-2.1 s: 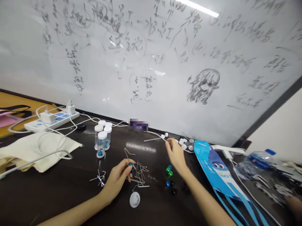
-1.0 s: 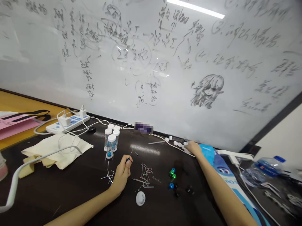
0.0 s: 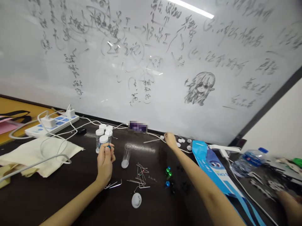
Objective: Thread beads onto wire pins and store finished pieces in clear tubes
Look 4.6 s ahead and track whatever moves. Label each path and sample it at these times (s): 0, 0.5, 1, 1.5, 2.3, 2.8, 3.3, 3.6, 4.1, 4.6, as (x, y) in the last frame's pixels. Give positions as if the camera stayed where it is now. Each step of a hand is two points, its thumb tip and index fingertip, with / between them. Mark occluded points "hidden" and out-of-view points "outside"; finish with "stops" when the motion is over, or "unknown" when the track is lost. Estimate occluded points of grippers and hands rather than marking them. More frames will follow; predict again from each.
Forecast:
blue bead on a wire pin: (109, 147) (112, 148) (118, 147) (132, 162) (133, 153) (134, 156) (134, 152) (133, 150) (129, 155) (125, 159)
white tube cap: (162, 137) (160, 141) (135, 158) stops
left hand: (109, 146)/(113, 147) (110, 146)/(116, 148) (118, 146)/(119, 152) (135, 151)/(138, 162) (134, 153)/(136, 139) (135, 155)/(140, 144) (129, 153)/(124, 140) (131, 157)/(132, 147) (131, 156)/(133, 148) (129, 157)/(134, 148)
right hand: (161, 137)/(162, 135) (159, 143)/(159, 140) (134, 155)/(134, 154) (141, 150)/(141, 154) (145, 145)/(142, 144) (142, 147)/(140, 150) (146, 142)/(143, 149) (145, 143)/(142, 150) (137, 148)/(133, 154) (129, 158)/(126, 163)

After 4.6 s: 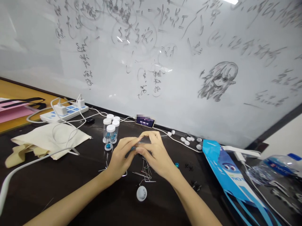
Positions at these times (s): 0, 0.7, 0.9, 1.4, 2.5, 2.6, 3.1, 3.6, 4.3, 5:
blue bead on a wire pin: (132, 149) hidden hidden hidden (115, 144) (113, 144) (123, 144) (133, 143) (143, 157) (135, 161)
clear plastic tube: (134, 148) (136, 150) (136, 151) (133, 147) (117, 145) (116, 144) (131, 145) (130, 143) (125, 146) (127, 144)
left hand: (136, 148)/(143, 139) (138, 150)/(145, 140) (140, 152)/(147, 142) (137, 148)/(142, 140) (135, 153)/(143, 149) (136, 154)/(144, 152) (134, 146)/(139, 138) (134, 145)/(135, 137) (133, 146)/(128, 134) (143, 142)/(146, 159)
right hand: (137, 148)/(134, 153) (139, 158)/(135, 153) (137, 160)/(135, 157) (137, 149)/(131, 150) (128, 156)/(128, 143) (129, 155)/(128, 144) (137, 144)/(132, 147) (149, 137)/(142, 142) (147, 139)/(147, 139) (145, 142)/(142, 148)

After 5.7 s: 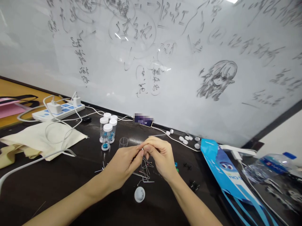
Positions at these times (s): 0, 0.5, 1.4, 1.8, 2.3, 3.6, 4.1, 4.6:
blue bead on a wire pin: hidden hidden hidden (137, 159) (142, 136) (124, 144) (125, 147) (127, 148)
clear plastic tube: (123, 144) (123, 144) (123, 144) (123, 144) (123, 144) (131, 144) (129, 146) (129, 147)
left hand: (144, 151)/(145, 160) (141, 146)/(142, 162) (145, 155)/(135, 171) (140, 146)/(140, 162) (133, 143)/(127, 132) (135, 146)/(132, 137) (137, 149)/(136, 140) (136, 147)/(138, 140)
right hand: (143, 143)/(136, 148) (147, 141)/(138, 141) (142, 146)/(138, 154) (145, 142)/(144, 148) (162, 128)/(158, 129) (145, 140)/(140, 144) (142, 147)/(134, 148) (140, 146)/(135, 155)

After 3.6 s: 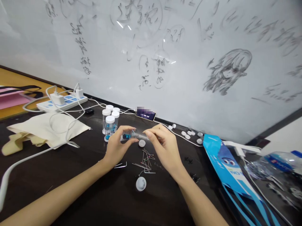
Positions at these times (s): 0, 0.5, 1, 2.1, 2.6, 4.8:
blue bead on a wire pin: (126, 136) (128, 139) (129, 140) hidden hidden (129, 150)
clear plastic tube: (134, 136) (132, 138) (131, 138) (135, 146) (124, 139) (129, 146)
left hand: (137, 138)/(134, 130) (140, 141)/(139, 132) (138, 140)/(140, 133) (143, 151)/(148, 141) (137, 143)/(144, 137) (138, 141)/(134, 129)
right hand: (148, 132)/(143, 137) (144, 139)/(137, 140) (142, 138)/(138, 147) (136, 154)/(135, 157) (131, 149)/(124, 142) (159, 181)/(156, 185)

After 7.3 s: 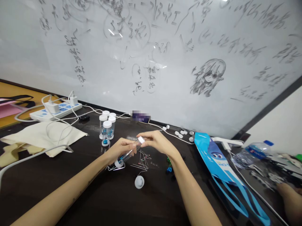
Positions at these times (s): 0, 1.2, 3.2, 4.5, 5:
blue bead on a wire pin: (120, 162) (130, 144) (116, 139) stops
clear plastic tube: (126, 156) (132, 139) (117, 132) stops
white tube cap: (141, 140) (136, 128) (119, 122) stops
clear plastic tube: hidden hidden (167, 128) (128, 136) (128, 136)
white tube cap: hidden (163, 128) (163, 128) hidden (137, 139)
left hand: (137, 145)/(137, 153) (131, 145)/(131, 137) (146, 186)/(146, 177) (146, 185)/(144, 175) (146, 189)/(146, 179)
right hand: (141, 144)/(136, 138) (133, 133)/(133, 123) (163, 124)/(163, 124) unknown

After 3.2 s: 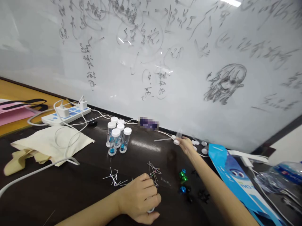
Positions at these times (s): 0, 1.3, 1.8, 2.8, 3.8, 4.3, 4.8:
clear plastic tube: (178, 137) (137, 147) stops
white tube cap: (173, 137) hidden (146, 149) (140, 157) stops
small round white dish: (151, 209) (150, 203) (150, 209) (148, 212) outside stops
thin wire pin: hidden hidden hidden hidden (151, 185) (151, 187) (154, 190)
left hand: (159, 212)/(158, 200) (158, 211)/(155, 196) (159, 218)/(157, 202) (148, 221)/(149, 213) (149, 185)/(149, 188) (151, 184)/(150, 189) (156, 190)/(155, 196)

